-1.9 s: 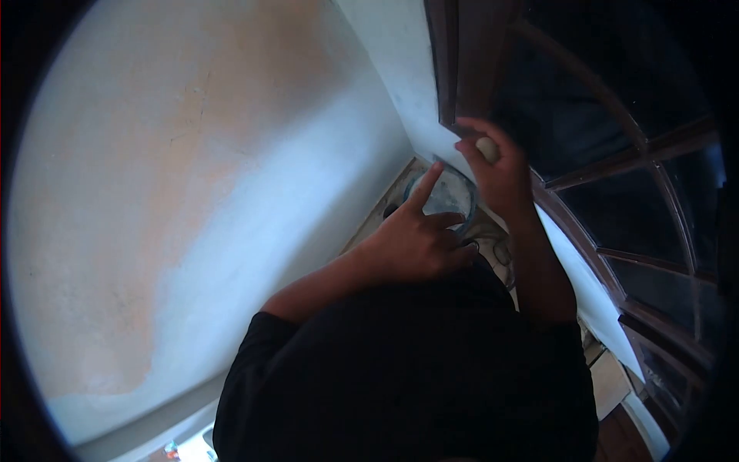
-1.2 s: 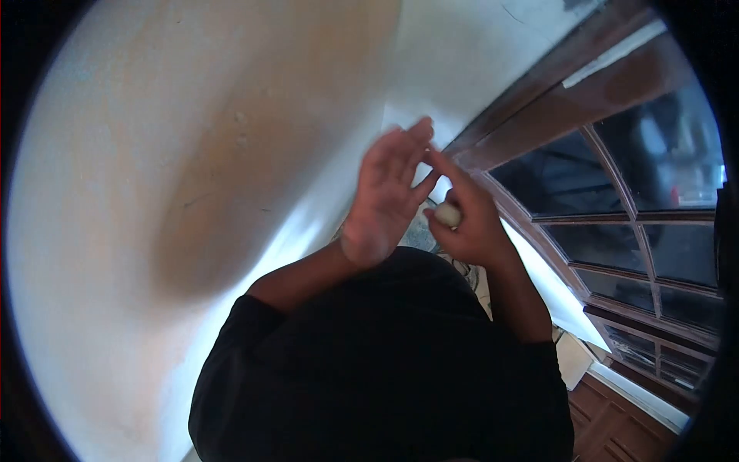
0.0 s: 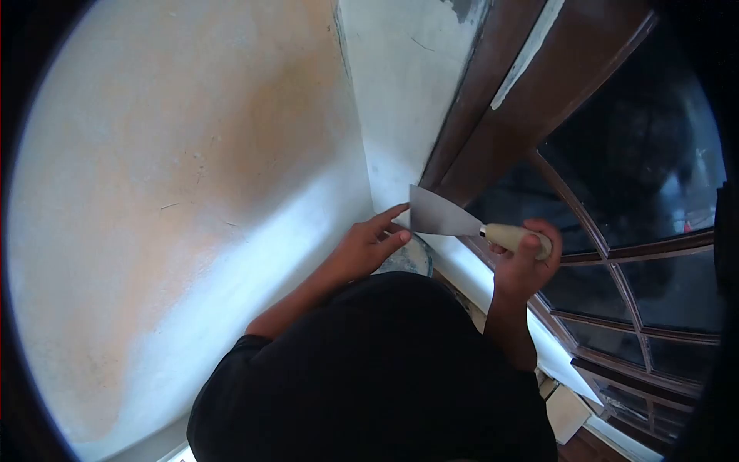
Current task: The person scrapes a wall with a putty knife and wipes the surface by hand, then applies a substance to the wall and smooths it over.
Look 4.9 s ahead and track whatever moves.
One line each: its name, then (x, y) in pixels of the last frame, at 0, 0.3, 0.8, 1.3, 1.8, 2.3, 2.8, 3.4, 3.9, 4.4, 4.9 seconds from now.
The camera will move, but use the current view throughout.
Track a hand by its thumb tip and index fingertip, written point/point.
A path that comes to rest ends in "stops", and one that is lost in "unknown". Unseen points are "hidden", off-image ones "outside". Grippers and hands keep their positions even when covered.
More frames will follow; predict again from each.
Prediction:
putty knife with cream handle: (473, 226) (432, 235) (417, 252) (419, 241) (417, 228) (396, 227) (391, 223) (470, 233) (466, 262) (446, 249) (505, 103)
left hand: (411, 235)/(407, 220) (384, 208)/(387, 203) (372, 184)/(376, 190) (357, 163)/(366, 161) (339, 154)/(349, 162) (347, 191)/(379, 191) (354, 183)/(374, 183) (323, 117)/(364, 116) (297, 153)/(338, 135) (277, 32)/(314, 20) (315, 115)/(363, 47)
right hand: (518, 232)/(522, 223) (481, 256)/(483, 249) (436, 281)/(441, 264) (439, 269)/(442, 253) (448, 249)/(445, 235) (442, 243)/(434, 238) (435, 241)/(417, 244) (473, 272)/(472, 251) (488, 285)/(481, 269) (467, 268)/(467, 246) (534, 170)/(548, 136)

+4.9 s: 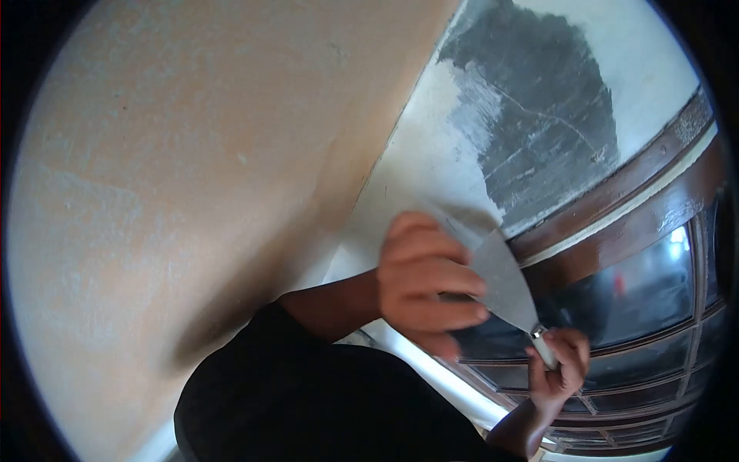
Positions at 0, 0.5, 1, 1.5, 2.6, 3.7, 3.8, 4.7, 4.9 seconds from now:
putty knife with cream handle: (517, 300) (486, 227) (482, 222) (483, 224) (471, 226) (470, 224) (469, 216) stops
left hand: (440, 367)/(480, 309) (484, 195)/(508, 166) (476, 179)/(495, 162) (481, 176)/(498, 159) (482, 177)/(489, 157) (487, 182)/(492, 152) (485, 181)/(490, 153) (490, 169)/(492, 142) (489, 175)/(493, 148)
right hand: (527, 348)/(546, 337) (481, 294)/(480, 280) (487, 291)/(498, 243) (487, 284)/(502, 235) (475, 302)/(476, 248) (472, 291)/(481, 235) (470, 290)/(482, 233) (471, 287)/(479, 229) (469, 285)/(485, 227)

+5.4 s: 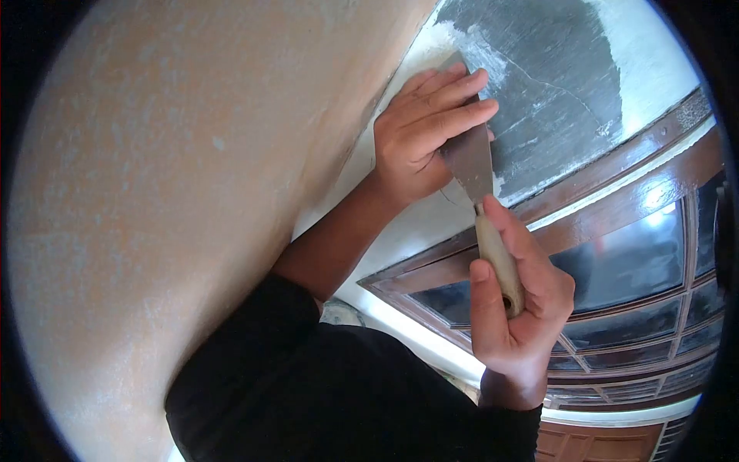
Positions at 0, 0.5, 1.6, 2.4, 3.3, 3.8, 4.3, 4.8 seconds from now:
putty knife with cream handle: (477, 187) (472, 181) (479, 187) (478, 174) (478, 203) (473, 194) (475, 190) (476, 180)
left hand: (488, 140)/(496, 109) (481, 131)/(489, 101) (488, 133)/(497, 104) (484, 123)/(494, 91) (487, 145)/(494, 118) (478, 138)/(484, 109) (480, 136)/(489, 107) (475, 121)/(487, 97)
right hand: (482, 261)/(497, 199) (485, 260)/(485, 200) (492, 265)/(494, 204) (491, 251)/(503, 189) (484, 268)/(491, 211) (486, 267)/(485, 208) (494, 267)/(493, 209) (494, 249)/(491, 193)

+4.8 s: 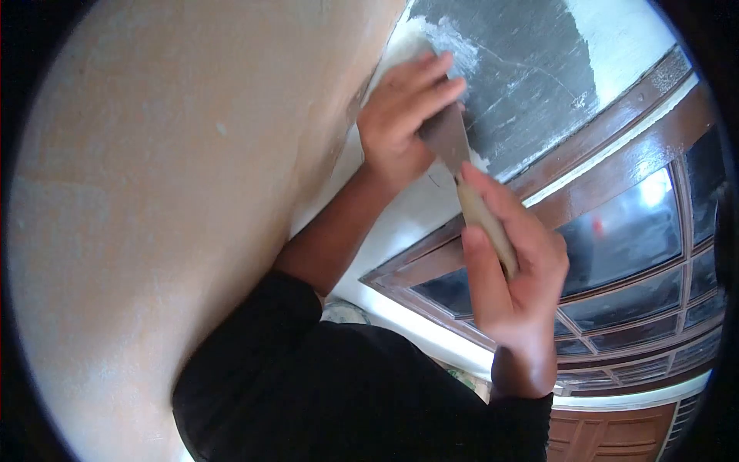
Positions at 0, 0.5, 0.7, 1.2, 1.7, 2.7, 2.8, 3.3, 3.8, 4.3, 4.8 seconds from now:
putty knife with cream handle: (456, 159) (454, 148) (458, 158) (460, 141) (460, 136) (465, 140) (465, 137) (472, 147) (462, 143) (471, 135) (461, 145)
left hand: (453, 107)/(460, 81) (448, 101)/(455, 73) (450, 107)/(460, 77) (448, 94)/(457, 67) (441, 85)/(460, 57) (440, 82)/(463, 58) (434, 87)/(458, 56) (442, 92)/(467, 64) (439, 90)/(464, 63) (436, 83)/(464, 57) (441, 90)/(465, 62)
right hand: (479, 221)/(470, 169) (488, 209)/(475, 160) (485, 213)/(468, 166) (491, 203)/(485, 153) (500, 200)/(490, 151) (506, 207)/(490, 161) (510, 202)/(494, 155) (515, 213)/(498, 169) (502, 202)/(483, 155) (515, 200)/(494, 156) (507, 204)/(489, 154)

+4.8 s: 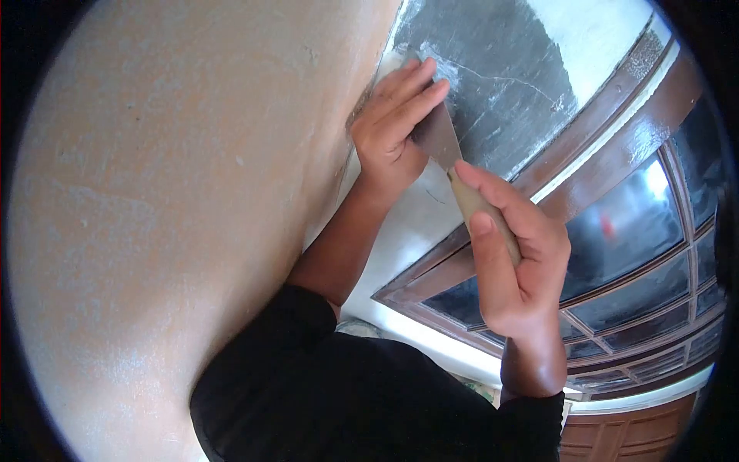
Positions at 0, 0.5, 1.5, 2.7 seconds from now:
putty knife with cream handle: (448, 159) (458, 153) (458, 166) (449, 174)
left hand: (430, 110)/(447, 82) (430, 106)/(449, 78) (440, 104)/(456, 80) (446, 138)/(445, 105)
right hand: (490, 209)/(471, 165) (495, 209)/(476, 170) (489, 225)/(472, 184) (467, 241)/(487, 198)

